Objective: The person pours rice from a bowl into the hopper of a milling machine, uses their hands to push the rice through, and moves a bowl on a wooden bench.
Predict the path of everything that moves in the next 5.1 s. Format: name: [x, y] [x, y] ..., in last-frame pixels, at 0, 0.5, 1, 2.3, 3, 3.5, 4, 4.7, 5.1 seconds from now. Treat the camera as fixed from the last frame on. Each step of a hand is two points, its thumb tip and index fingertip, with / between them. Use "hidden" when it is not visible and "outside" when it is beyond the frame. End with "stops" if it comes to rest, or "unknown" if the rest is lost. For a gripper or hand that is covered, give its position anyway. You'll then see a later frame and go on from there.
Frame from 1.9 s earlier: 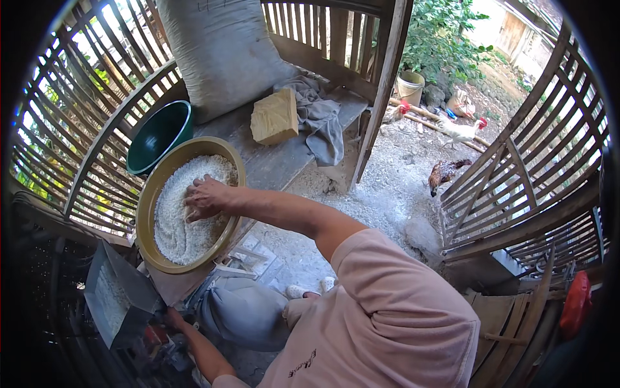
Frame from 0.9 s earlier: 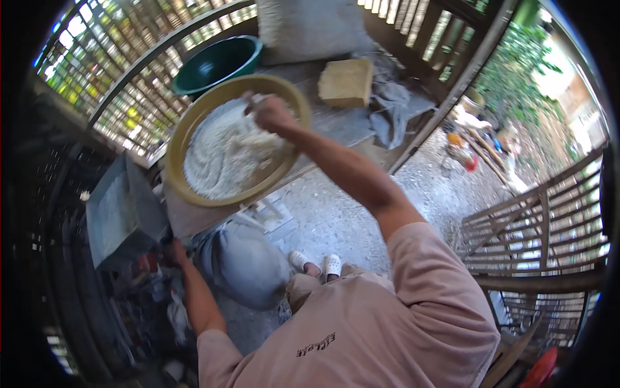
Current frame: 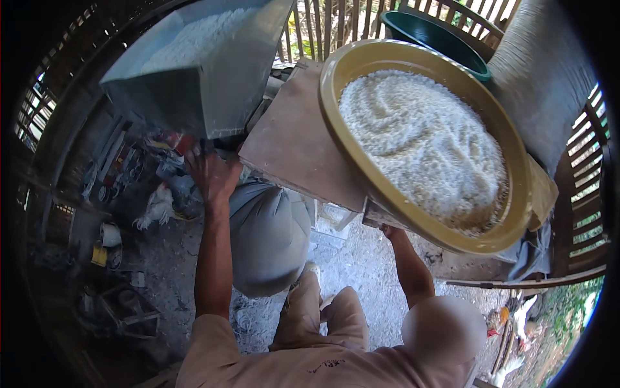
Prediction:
white rice grains: [194, 41] [194, 41] [194, 41] [194, 41] [194, 41] [191, 49] [204, 64] [183, 94] [189, 82]
left hand: [238, 151]/[204, 137] [232, 149]/[197, 131] [246, 155]/[205, 144] [388, 33]/[403, 60] [202, 1]/[205, 6] [177, 69]/[178, 72] [178, 75]/[177, 77] [202, 42]/[200, 42] [170, 53]/[174, 53]
right hand: [391, 209]/[387, 215] [376, 182]/[370, 187] [379, 254]/[376, 255] [445, 71]/[433, 44] [284, 21]/[270, 19] [215, 88]/[221, 98] [231, 55]/[237, 59] [207, 50]/[210, 50] [207, 52]/[213, 46]

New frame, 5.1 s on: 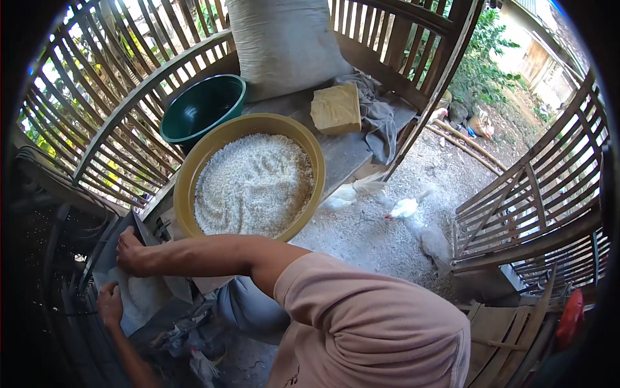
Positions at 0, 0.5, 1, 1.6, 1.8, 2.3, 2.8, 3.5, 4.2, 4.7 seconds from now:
white rice grains: [140, 291] [146, 298] [145, 294] [143, 296] [143, 296] [141, 288] [141, 288] [141, 288] [141, 288] [145, 278]
left hand: [114, 289]/[113, 286] [122, 286]/[121, 282] [121, 282]/[120, 280] [124, 290]/[123, 286] [125, 292]/[124, 287] [127, 291]/[126, 288] [129, 290]/[126, 289] [128, 293]/[125, 294] [124, 284]/[123, 280] [125, 286]/[127, 278]
right hand: [128, 270]/[126, 263] [146, 294]/[140, 277] [143, 282]/[135, 273] [115, 264]/[127, 271] [113, 259]/[122, 265] [134, 210]/[140, 225] [312, 248]/[312, 250] [286, 215]/[288, 220] [147, 217]/[152, 245] [121, 255]/[121, 253]

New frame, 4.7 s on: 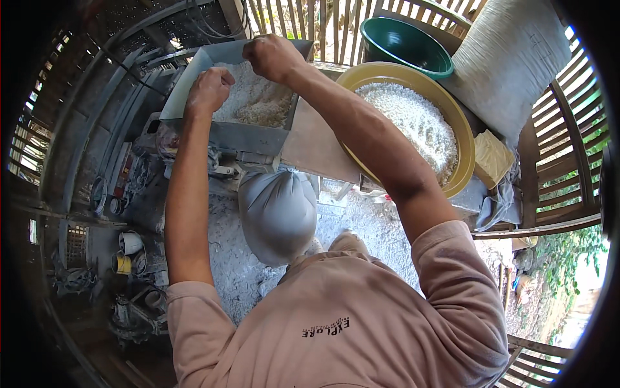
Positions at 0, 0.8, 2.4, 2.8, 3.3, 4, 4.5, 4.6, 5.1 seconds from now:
white rice grains: [254, 97] [253, 96] [268, 95] [253, 111] [266, 102] [258, 101] [253, 101] [244, 94] [251, 84]
left hand: [221, 85]/[229, 82] [220, 93]/[224, 83] [228, 75]/[231, 69] [200, 80]/[195, 68] [215, 72]/[217, 61] [406, 105]/[409, 99] [230, 75]/[228, 73] [216, 98]/[212, 99] [244, 114]/[241, 115]
right hand: [252, 61]/[251, 60] [259, 73]/[256, 69] [254, 78]/[252, 77] [212, 106]/[211, 98] [244, 109]/[237, 106] [258, 84]/[259, 81] [260, 84]/[260, 86] [265, 98]/[262, 103] [270, 119]/[269, 124]

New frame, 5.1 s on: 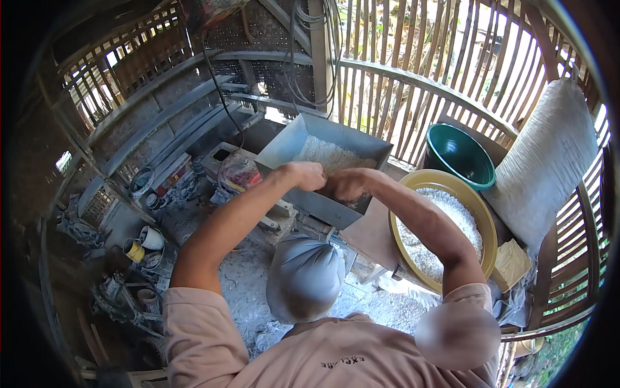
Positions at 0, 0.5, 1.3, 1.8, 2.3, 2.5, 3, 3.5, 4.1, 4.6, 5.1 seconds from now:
white rice grains: [331, 163] [326, 172] [307, 187] [309, 185] [317, 189] [313, 185] [332, 186] [334, 172] [336, 170] [337, 164] [333, 168]
left hand: [318, 185]/[313, 185] [316, 184]/[306, 183] [285, 165]/[279, 163] [283, 170]/[280, 170] [279, 164]/[278, 161] [279, 162]/[278, 159] [282, 145]/[280, 147] [295, 144]/[290, 147] [297, 149]/[295, 147] [299, 149]/[297, 149] [297, 134]/[297, 133]
right hand: [338, 198]/[335, 201] [344, 189]/[341, 190] [310, 157]/[307, 154] [314, 186]/[312, 185] [298, 170]/[300, 168] [294, 158]/[296, 157] [299, 188]/[289, 184] [324, 188]/[308, 172] [324, 183]/[307, 168] [332, 189]/[317, 180] [333, 180]/[323, 173]

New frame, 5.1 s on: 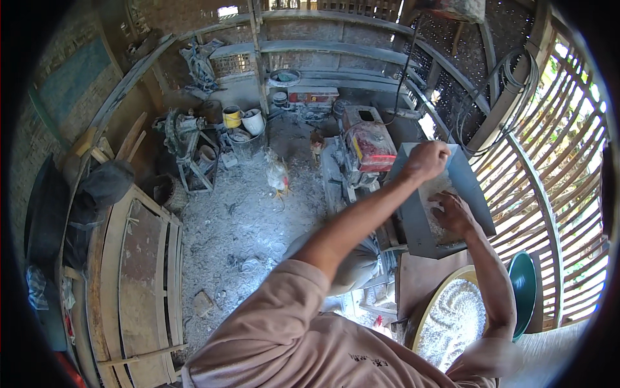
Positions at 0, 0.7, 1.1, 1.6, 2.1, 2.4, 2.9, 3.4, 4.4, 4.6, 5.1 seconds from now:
white rice grains: [442, 207] [434, 208] [441, 214] [442, 217] [438, 207] [439, 213] [444, 207] [454, 208] [445, 205] [443, 205] [432, 205]
left hand: [442, 157]/[442, 156] [421, 101]/[426, 86] [428, 195]/[429, 190] [428, 191]/[430, 187] [433, 177]/[435, 173] [434, 184]/[433, 181] [429, 185]/[430, 186] [433, 192]/[434, 188] [443, 202]/[442, 198] [424, 190]/[423, 187] [426, 188]/[429, 186]
right hand: [434, 214]/[432, 203] [424, 210]/[434, 192] [423, 220]/[424, 212] [437, 218]/[437, 217] [443, 199]/[440, 207] [448, 183]/[448, 200] [460, 175]/[463, 192] [477, 177]/[476, 183] [456, 214]/[457, 212] [447, 200]/[449, 204] [452, 199]/[451, 200]

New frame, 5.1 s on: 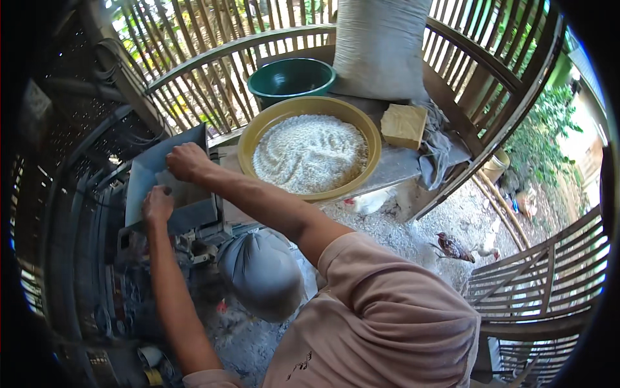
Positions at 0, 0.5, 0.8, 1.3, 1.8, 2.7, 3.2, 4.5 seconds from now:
white rice grains: [180, 189] [186, 181] [178, 194] [178, 186] [188, 169] [189, 174] [185, 169] hidden
left hand: [167, 195]/[167, 189] [169, 196]/[166, 189] [166, 200]/[163, 192] [159, 189]/[157, 188] [166, 180]/[168, 187] [165, 184]/[167, 191] [160, 263]/[154, 257] [248, 369]/[252, 370]
right hand: [175, 168]/[176, 168] [161, 164]/[166, 157] [169, 175]/[178, 169] [188, 186]/[189, 170] [199, 183]/[198, 166] [185, 175]/[189, 178] [193, 159]/[200, 165] [210, 287]/[209, 290]

